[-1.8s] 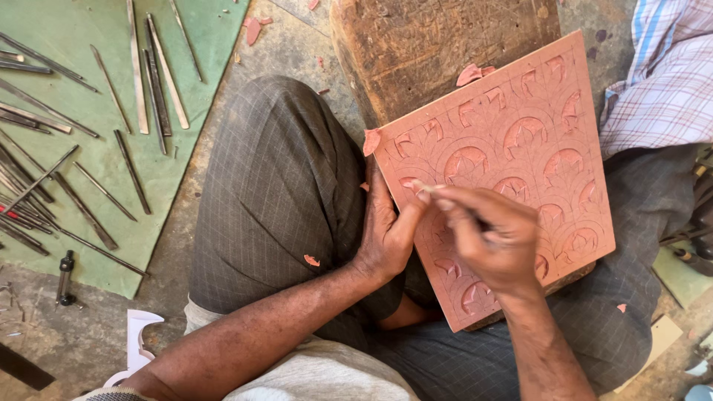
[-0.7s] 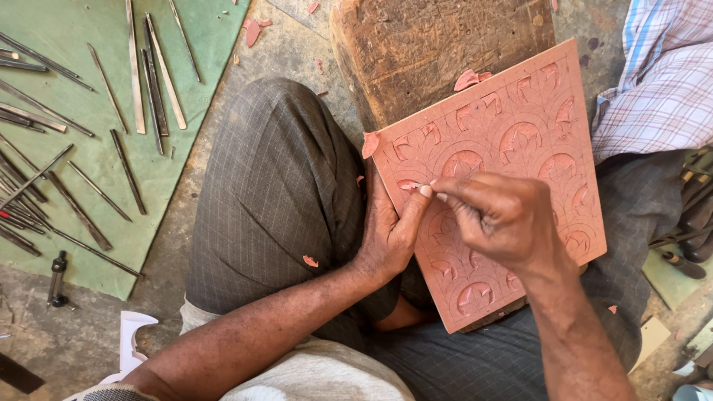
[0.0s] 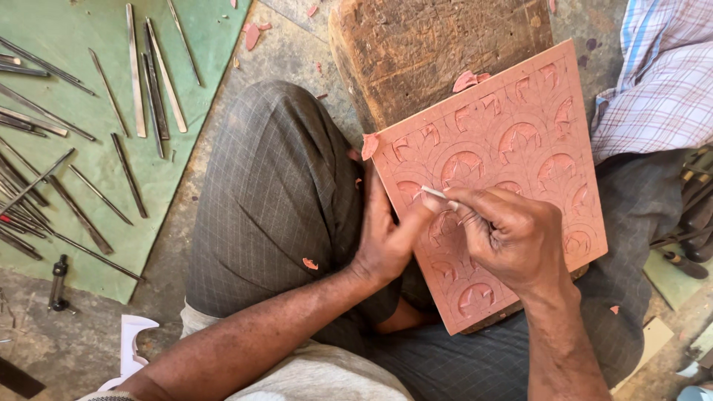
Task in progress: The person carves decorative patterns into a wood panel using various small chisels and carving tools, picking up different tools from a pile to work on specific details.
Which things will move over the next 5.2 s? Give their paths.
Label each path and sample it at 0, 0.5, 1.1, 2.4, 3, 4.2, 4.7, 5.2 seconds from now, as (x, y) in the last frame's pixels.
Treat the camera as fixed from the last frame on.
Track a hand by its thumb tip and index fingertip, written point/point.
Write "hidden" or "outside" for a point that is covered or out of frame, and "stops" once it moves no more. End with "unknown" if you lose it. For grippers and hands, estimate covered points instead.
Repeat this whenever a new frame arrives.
slim steel chisel with a flared flat tip: (443, 197) (434, 198) (426, 190) (417, 271) (401, 170) (409, 158) (393, 160) (404, 160)
left hand: (429, 205)/(409, 162) (429, 200)/(409, 159) (426, 206)/(402, 152) (398, 286)/(409, 275) (411, 171)/(398, 158) (419, 161)/(407, 153) (402, 158)/(390, 148) (410, 160)/(402, 149)
right hand: (463, 207)/(450, 192) (452, 209)/(443, 195) (447, 192)/(430, 195) (517, 273)/(527, 249) (480, 245)/(495, 235) (480, 238)/(490, 235) stops

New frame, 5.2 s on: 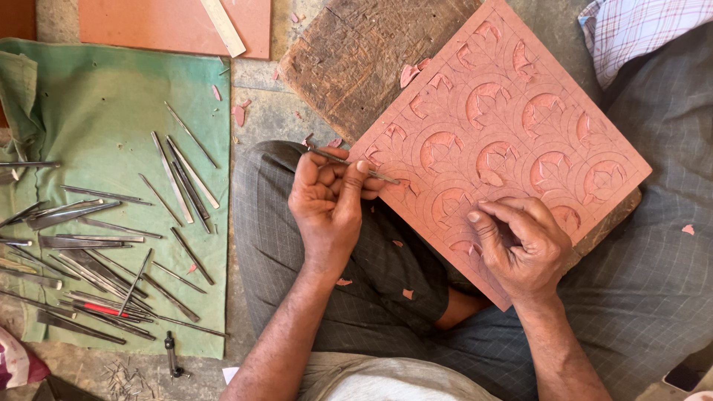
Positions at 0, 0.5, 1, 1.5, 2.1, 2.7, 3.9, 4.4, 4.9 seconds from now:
slim steel chisel with a flared flat tip: (354, 166) (357, 170) (350, 172) (345, 178) (355, 180) (402, 233) (359, 177) (353, 176) (360, 174)
left hand: (359, 164)/(348, 157) (356, 166)/(348, 158) (357, 171)/(345, 167) (351, 178)/(340, 171) (366, 179)/(354, 178) (408, 235)/(407, 228) (370, 176)/(358, 173) (365, 175)/(353, 174) (371, 173)/(362, 175)

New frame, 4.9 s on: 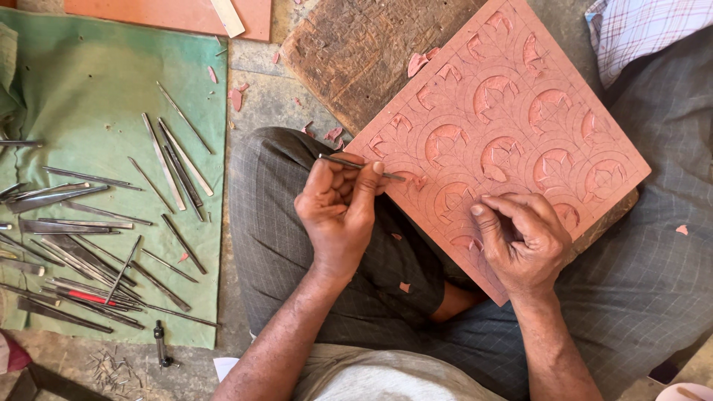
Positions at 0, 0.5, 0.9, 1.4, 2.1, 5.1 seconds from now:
slim steel chisel with a flared flat tip: (362, 167) (360, 167) (366, 160) (364, 168) (378, 167) (468, 202)
left hand: (374, 166)/(364, 168) (372, 164)/(362, 164) (379, 159)/(368, 163) (377, 167)/(367, 169) (384, 168)/(378, 162) (94, 200)/(86, 205)

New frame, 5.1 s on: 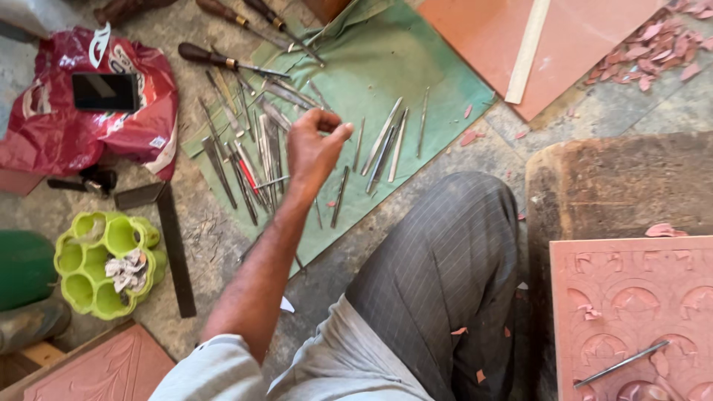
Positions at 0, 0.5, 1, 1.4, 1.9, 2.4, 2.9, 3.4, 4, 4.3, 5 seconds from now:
slim steel chisel with a flared flat tip: (624, 363) (624, 363) (624, 363) (624, 363) (624, 363) (624, 363) (624, 363) (624, 363) (624, 363) (616, 385) (638, 387)
thin pointed steel carving chisel: (317, 209) (317, 209) (355, 201) (400, 191) (598, 288) (596, 302) (599, 319) (603, 299) (570, 328) (603, 380) outside
left hand: (349, 126)/(337, 123) (344, 272)/(338, 274) (318, 194)/(302, 191) (412, 193)/(410, 184) (612, 290)/(602, 281) (605, 302)/(600, 295) (608, 313)/(607, 307) (609, 303)/(612, 294) (585, 334)/(586, 319) (591, 388)/(613, 377) (636, 365)/(623, 244)

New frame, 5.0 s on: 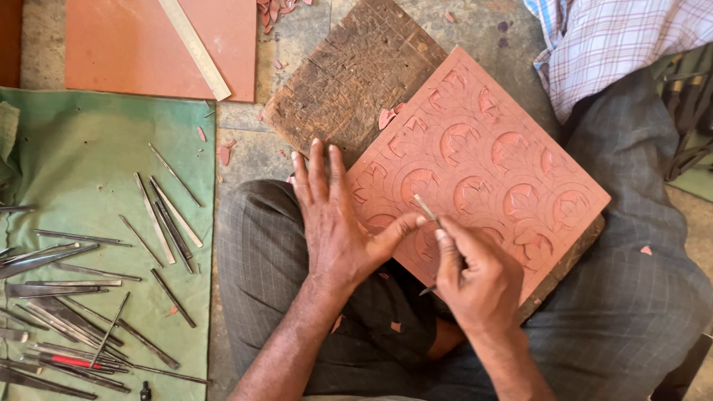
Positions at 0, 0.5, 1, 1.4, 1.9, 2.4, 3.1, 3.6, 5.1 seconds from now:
slim steel chisel with a flared flat tip: (439, 226) (420, 217) (416, 207) (434, 210) (420, 214) (417, 204) (418, 212) (413, 201) (423, 201)
left hand: (419, 217)/(330, 147) (415, 215)/(318, 146) (409, 208)/(318, 146) (399, 180)/(314, 127) (411, 211)/(307, 146) (408, 204)/(309, 144) (374, 178)/(287, 127) (405, 205)/(309, 152) (405, 204)/(310, 152)
right hand: (443, 227)/(443, 216) (423, 227)/(426, 213) (419, 211)/(416, 200) (437, 220)/(438, 208) (426, 225)/(425, 214) (419, 211)/(418, 198) (425, 223)/(425, 210) (417, 210)/(417, 196) (429, 210)/(426, 198)

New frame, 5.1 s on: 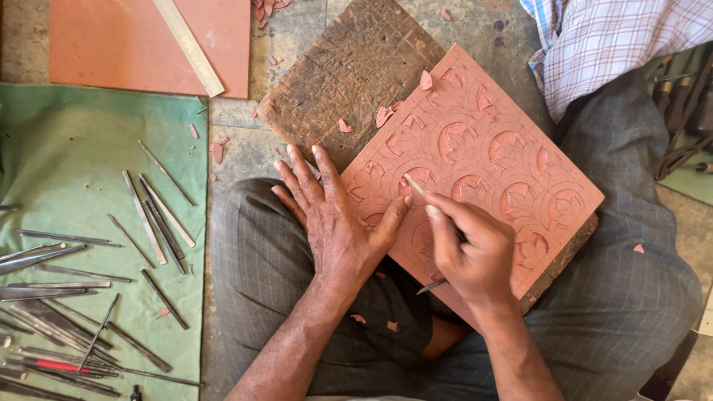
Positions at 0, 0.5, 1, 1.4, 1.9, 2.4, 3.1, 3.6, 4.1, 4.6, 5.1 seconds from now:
slim steel chisel with a flared flat tip: (427, 197) (419, 204) (421, 201) (425, 208) (445, 199) (447, 270) (415, 135) (408, 136) (397, 157) (398, 139) (399, 147)
left hand: (408, 201)/(313, 149) (408, 203)/(313, 149) (409, 205)/(315, 150) (388, 176)/(314, 132) (404, 197)/(319, 141) (401, 287)/(418, 267) (424, 144)/(413, 135) (415, 148)/(401, 144) (405, 156)/(397, 159) (409, 144)/(396, 141) (410, 154)/(395, 156)
right hand: (433, 207)/(430, 194) (424, 220)/(424, 204) (427, 208)/(425, 193) (433, 217)/(432, 205) (444, 201)/(439, 188) (448, 279)/(451, 261) (493, 214)/(494, 210) stops

